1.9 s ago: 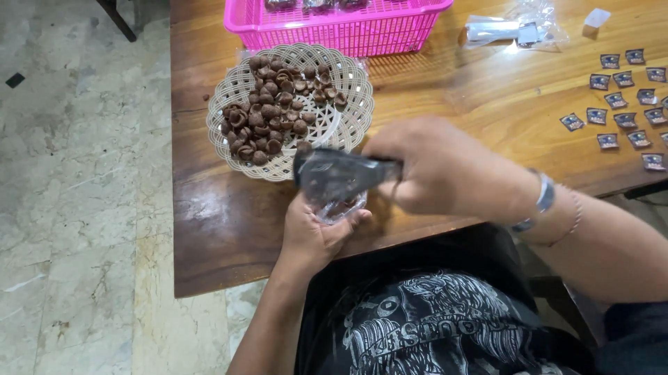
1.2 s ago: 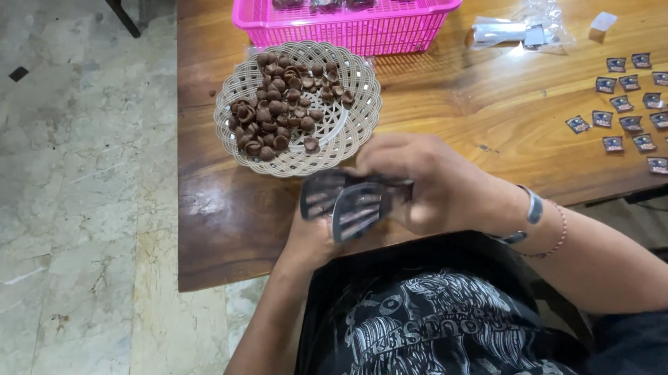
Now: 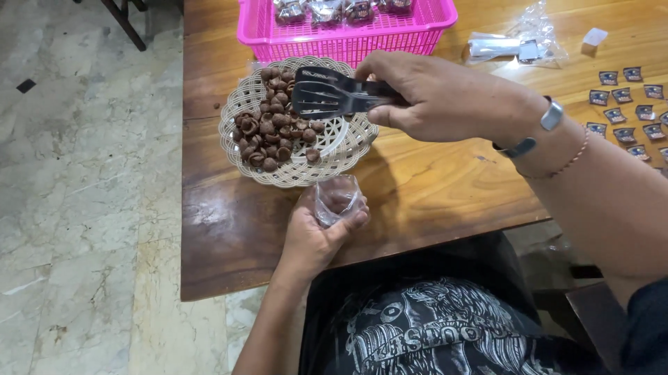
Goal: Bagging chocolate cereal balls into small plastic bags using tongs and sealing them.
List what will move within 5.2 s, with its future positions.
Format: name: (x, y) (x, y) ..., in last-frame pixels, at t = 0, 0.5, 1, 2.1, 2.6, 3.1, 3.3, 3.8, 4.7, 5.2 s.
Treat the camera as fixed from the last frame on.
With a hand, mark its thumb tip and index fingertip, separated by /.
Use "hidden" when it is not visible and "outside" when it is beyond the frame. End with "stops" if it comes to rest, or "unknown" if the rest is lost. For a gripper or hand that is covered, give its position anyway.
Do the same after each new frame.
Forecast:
black slotted tongs: (350, 95) (336, 109) (360, 117) (371, 114) (358, 124) (337, 117) (346, 117) (368, 127) (374, 112) (360, 82)
right hand: (368, 120)/(361, 88) (361, 127)/(346, 103) (385, 135)/(363, 115) (395, 128)/(378, 106) (386, 148)/(358, 112) (360, 133)/(346, 114) (369, 134)/(351, 109) (397, 148)/(365, 119) (401, 134)/(371, 96) (379, 98)/(371, 70)

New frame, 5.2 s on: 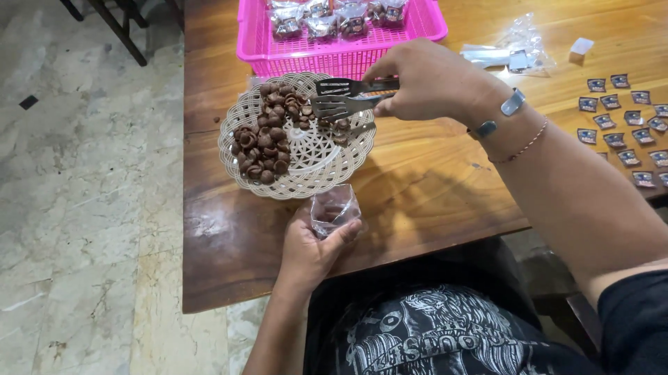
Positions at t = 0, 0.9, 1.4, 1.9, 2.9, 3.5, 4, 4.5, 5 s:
black slotted tongs: (355, 96) (365, 115) (373, 139) (377, 99) (371, 110) (378, 154) (344, 92) (334, 97) (373, 165)
right hand: (373, 110)/(365, 83) (392, 123)/(375, 109) (401, 156)/(376, 143) (393, 126)/(380, 83) (391, 136)/(374, 108) (406, 165)/(377, 152) (357, 115)/(349, 83) (360, 104)/(345, 92) (405, 176)/(377, 156)

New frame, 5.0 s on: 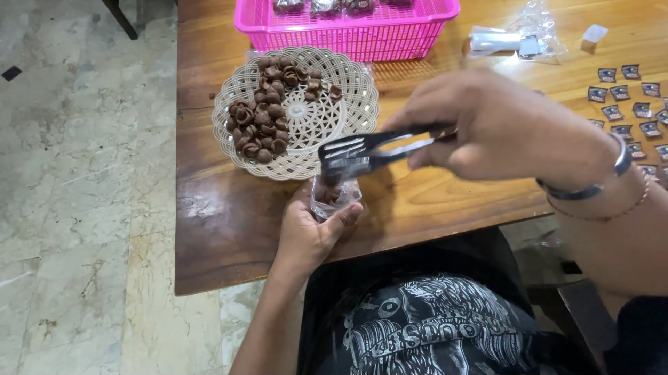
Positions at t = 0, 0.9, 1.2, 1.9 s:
black slotted tongs: (380, 148) (384, 102) (378, 136) (348, 79)
right hand: (413, 160)/(384, 139) (409, 120)/(394, 105) (406, 150)/(373, 120) (377, 92)/(361, 74)

